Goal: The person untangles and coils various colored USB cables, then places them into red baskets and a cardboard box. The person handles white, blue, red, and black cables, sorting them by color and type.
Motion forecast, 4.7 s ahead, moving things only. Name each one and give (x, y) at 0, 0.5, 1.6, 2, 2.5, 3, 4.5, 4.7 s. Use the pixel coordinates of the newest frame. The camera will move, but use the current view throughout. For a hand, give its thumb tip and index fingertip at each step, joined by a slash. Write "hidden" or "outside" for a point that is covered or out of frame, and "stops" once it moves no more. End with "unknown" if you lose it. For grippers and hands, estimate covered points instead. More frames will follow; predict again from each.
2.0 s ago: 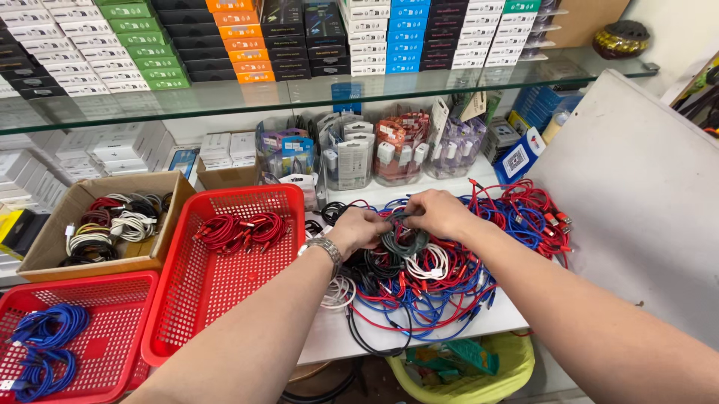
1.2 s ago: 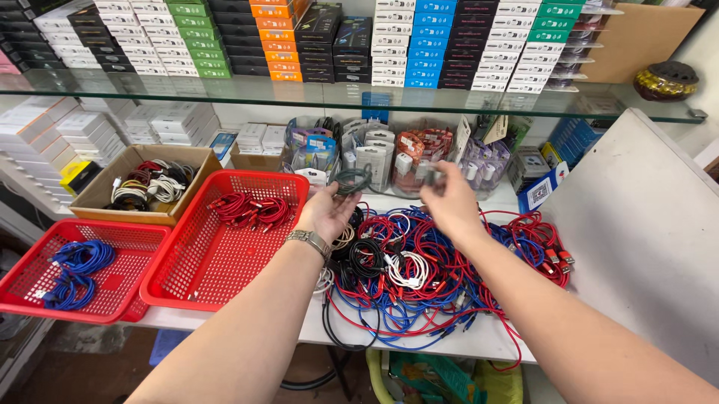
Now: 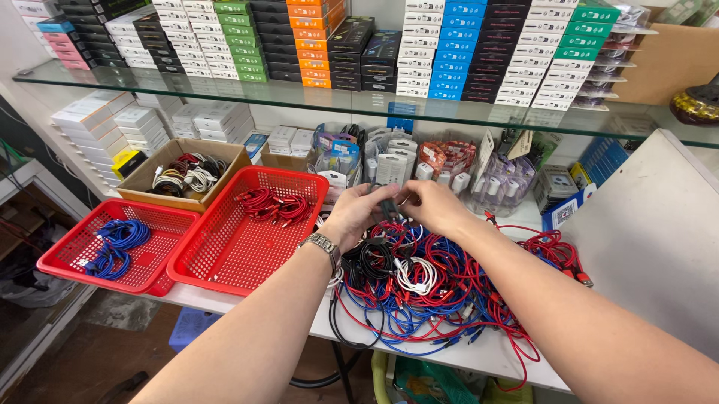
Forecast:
dark gray-green USB cable: (389, 206) (366, 201) (376, 194) (367, 202) (392, 187) (353, 174) (399, 209) (413, 197)
left hand: (390, 190)/(387, 193) (371, 196)/(365, 194) (368, 183)/(369, 181) (361, 188)/(358, 188) (382, 183)/(376, 189) (331, 169)/(339, 179) (379, 184)/(389, 190) (397, 169)/(405, 180)
right hand: (404, 210)/(403, 203) (387, 211)/(382, 204) (401, 205)/(400, 204) (396, 199)/(390, 190) (411, 192)/(406, 196) (453, 198)/(449, 206) (485, 207)/(483, 188) (436, 214)/(427, 201)

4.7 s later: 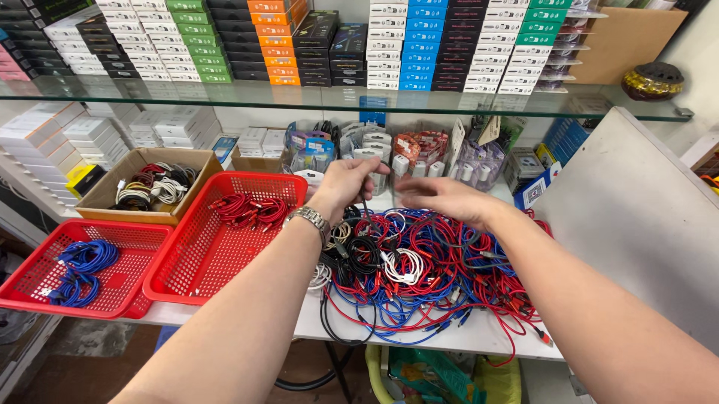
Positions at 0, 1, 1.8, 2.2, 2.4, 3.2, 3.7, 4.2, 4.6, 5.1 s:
dark gray-green USB cable: (391, 189) (424, 185) (391, 180) (365, 169) (361, 168) (365, 179) (371, 166) (368, 193) (380, 193) (366, 173)
left hand: (373, 162)/(382, 171) (390, 182)/(384, 199) (380, 178)/(394, 186) (350, 132)/(368, 131) (342, 139)/(361, 144) (365, 168)/(379, 176) (350, 136)/(359, 140) (362, 178)/(375, 197) (374, 167)/(393, 182) (357, 148)/(375, 146)
right hand: (415, 204)/(405, 191) (456, 170)/(447, 178) (431, 152)/(432, 152) (384, 203)/(381, 215) (406, 188)/(403, 196) (383, 174)/(376, 185) (392, 184)/(384, 190) (394, 177)/(389, 188) (406, 177)/(406, 182) (388, 230)/(376, 243)

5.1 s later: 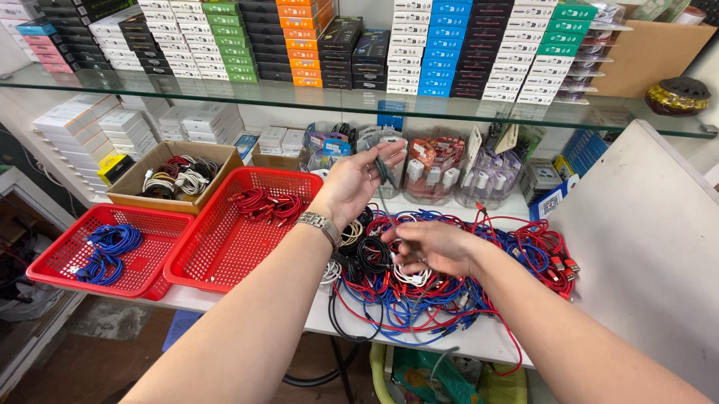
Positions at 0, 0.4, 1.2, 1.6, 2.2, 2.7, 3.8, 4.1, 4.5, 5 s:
dark gray-green USB cable: (382, 172) (396, 212) (400, 178) (411, 202) (403, 218) (402, 192) (381, 180) (389, 190) (395, 187) (414, 176)
left hand: (375, 147)/(392, 146) (395, 193)/(410, 217) (403, 161)/(409, 164) (421, 178)/(434, 198) (408, 193)/(423, 214) (395, 168)/(414, 175) (379, 153)/(391, 159) (393, 164)/(405, 174) (386, 155)/(402, 177) (404, 173)/(405, 164)
right hand: (400, 229)/(388, 240) (430, 184)/(420, 192) (406, 205)/(398, 221) (445, 178)/(444, 186) (447, 175)/(453, 173) (412, 221)/(404, 233) (401, 190)/(391, 191) (394, 186)/(399, 185) (395, 187)/(392, 173) (411, 170)/(417, 169)

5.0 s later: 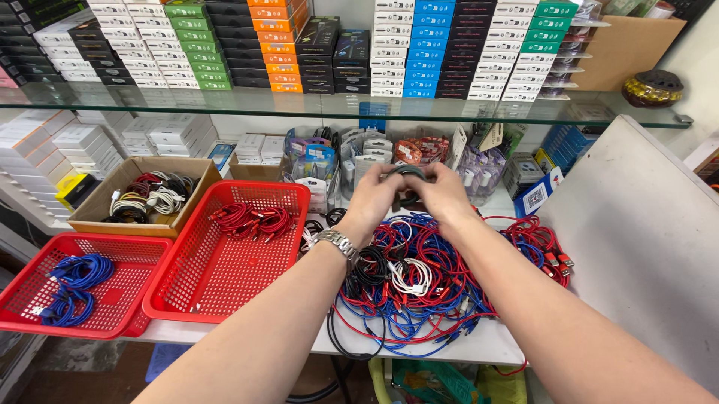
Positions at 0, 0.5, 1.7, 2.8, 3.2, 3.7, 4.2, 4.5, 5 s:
dark gray-green USB cable: (409, 183) (392, 181) (402, 216) (252, 246) (136, 275) (115, 228) (149, 192) (162, 199) (161, 205)
left hand: (400, 181)/(399, 171) (383, 178)/(380, 167) (395, 204)/(399, 189) (238, 251)/(230, 225) (113, 279)/(113, 258) (97, 232)/(93, 215) (132, 192)/(128, 183) (141, 196)/(140, 191) (137, 203)/(142, 195)
right hand: (406, 177)/(411, 175) (400, 183)/(399, 184) (418, 201)/(408, 203) (273, 223)/(271, 224) (158, 258)/(153, 252) (137, 223)/(138, 217) (168, 192)/(170, 192) (179, 201)/(182, 200) (179, 208)/(186, 203)

